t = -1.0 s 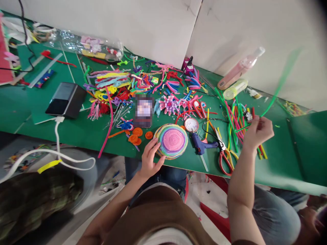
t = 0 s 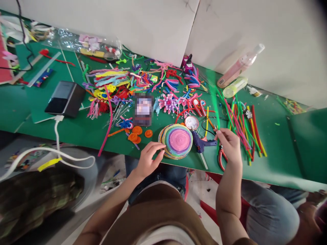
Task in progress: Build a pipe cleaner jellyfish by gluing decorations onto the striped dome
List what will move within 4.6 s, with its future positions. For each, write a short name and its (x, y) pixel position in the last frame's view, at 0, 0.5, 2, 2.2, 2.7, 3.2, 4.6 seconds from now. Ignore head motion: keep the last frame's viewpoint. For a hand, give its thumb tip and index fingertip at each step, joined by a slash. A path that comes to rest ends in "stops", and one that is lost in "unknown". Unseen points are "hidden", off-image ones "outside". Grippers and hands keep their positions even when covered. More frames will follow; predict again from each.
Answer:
green pipe cleaner: (216, 111) (214, 113) (161, 156) (157, 144) (156, 143) (158, 145) (157, 147)
left hand: (163, 152)/(166, 148) (150, 141)/(151, 134) (151, 169)/(155, 174) (150, 157)/(157, 151) (159, 146)/(158, 138) (159, 147)/(164, 145) (160, 152)/(163, 151)
right hand: (218, 131)/(216, 133) (216, 141)/(212, 142) (173, 149)/(163, 147) (173, 147)/(164, 142) (170, 146)/(167, 143) (170, 147)/(169, 149) (167, 151)/(163, 147)

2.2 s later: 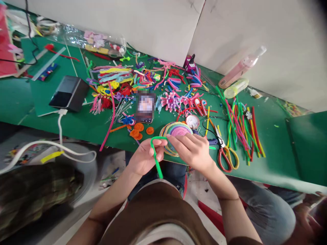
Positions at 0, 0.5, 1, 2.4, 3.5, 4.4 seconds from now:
green pipe cleaner: (160, 139) (158, 139) (161, 140) (160, 142) (162, 139) (163, 145)
left hand: (154, 150)/(160, 146) (162, 141)/(161, 134) (162, 142)/(167, 140) (163, 146)/(166, 146) (162, 146)/(166, 145) (164, 150)/(167, 144)
right hand: (175, 143)/(166, 138) (173, 142)/(169, 138) (173, 143)/(171, 144) (169, 146)/(165, 142) (173, 149)/(171, 149) (176, 144)/(170, 142)

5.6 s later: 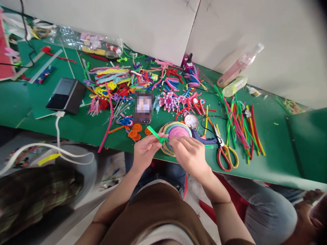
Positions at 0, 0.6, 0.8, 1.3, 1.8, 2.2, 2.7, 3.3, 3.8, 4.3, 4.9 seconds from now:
green pipe cleaner: (161, 140) (160, 138) (157, 137) (163, 139) (163, 147) (163, 147) (165, 144) (162, 144) (164, 141) (166, 146) (165, 148)
left hand: (163, 144)/(163, 135) (163, 142)/(162, 135) (157, 138)/(157, 132) (165, 144)/(166, 137) (162, 153)/(164, 145) (165, 154)/(166, 143) (167, 150)/(168, 141) (163, 147)/(163, 141) (165, 144)/(166, 137) (167, 152)/(170, 145) (168, 151)/(168, 143)
right hand: (175, 144)/(169, 145) (170, 151)/(165, 151) (172, 150)/(168, 149) (169, 146)/(167, 146) (171, 146)/(168, 145) (170, 145)/(172, 147) (172, 142)/(172, 145) (172, 147)/(165, 145) (171, 149)/(166, 151) (172, 146)/(173, 147) (172, 145)/(171, 150)

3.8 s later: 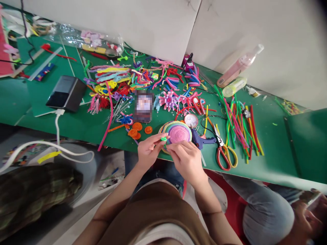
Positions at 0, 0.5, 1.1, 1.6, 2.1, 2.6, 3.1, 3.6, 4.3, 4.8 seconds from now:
green pipe cleaner: (164, 140) (166, 145) (165, 147) (162, 139) (161, 138) (162, 143) (166, 146) (163, 146) (163, 148) (161, 149)
left hand: (165, 142)/(166, 135) (168, 150)/(170, 144) (168, 149)/(168, 142) (163, 142)/(161, 134) (161, 140)/(160, 133) (162, 146)/(160, 139) (168, 151)/(168, 143) (166, 151)/(166, 140) (157, 150)/(166, 149) (154, 149)/(163, 150)
right hand: (171, 148)/(166, 150) (172, 145)/(173, 146) (172, 144)/(171, 148) (173, 148)/(164, 143) (170, 152)/(162, 152) (170, 152)/(162, 150) (170, 147)/(173, 147) (170, 146)/(172, 148) (169, 147)/(168, 148) (167, 148)/(167, 148)

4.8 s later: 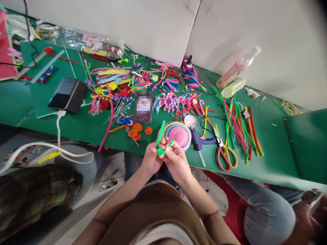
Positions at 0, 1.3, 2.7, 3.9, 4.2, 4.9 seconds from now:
green pipe cleaner: (160, 150) (163, 146) (159, 159) (166, 148) (166, 148) (162, 150)
left hand: (154, 149)/(163, 151) (163, 146)/(166, 140) (157, 153)/(162, 161) (161, 151)/(163, 152) (160, 151)/(163, 153) (161, 160)/(159, 154)
right hand: (166, 148)/(166, 148) (163, 151)/(162, 144) (161, 156)/(158, 156) (163, 151)/(161, 147) (162, 151)/(162, 148) (162, 151)/(159, 149)

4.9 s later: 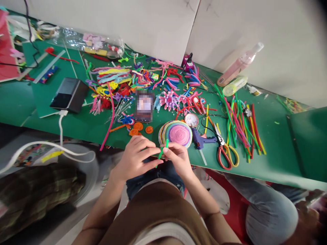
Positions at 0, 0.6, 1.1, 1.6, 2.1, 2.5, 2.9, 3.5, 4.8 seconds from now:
left hand: (162, 158)/(161, 153) (157, 151)/(162, 152) (158, 152)/(162, 154) (161, 150)/(161, 151) (158, 148)/(157, 149) (160, 154)/(160, 156) (162, 154)/(163, 154) (159, 153)/(160, 153) (159, 158)/(162, 158)
right hand: (163, 149)/(161, 148) (164, 149)/(162, 147) (162, 151)/(159, 149) (161, 150)/(158, 150) (165, 149)/(164, 145) (164, 150)/(163, 147) (165, 149)/(169, 145) (164, 156)/(156, 147) (163, 156)/(159, 149)

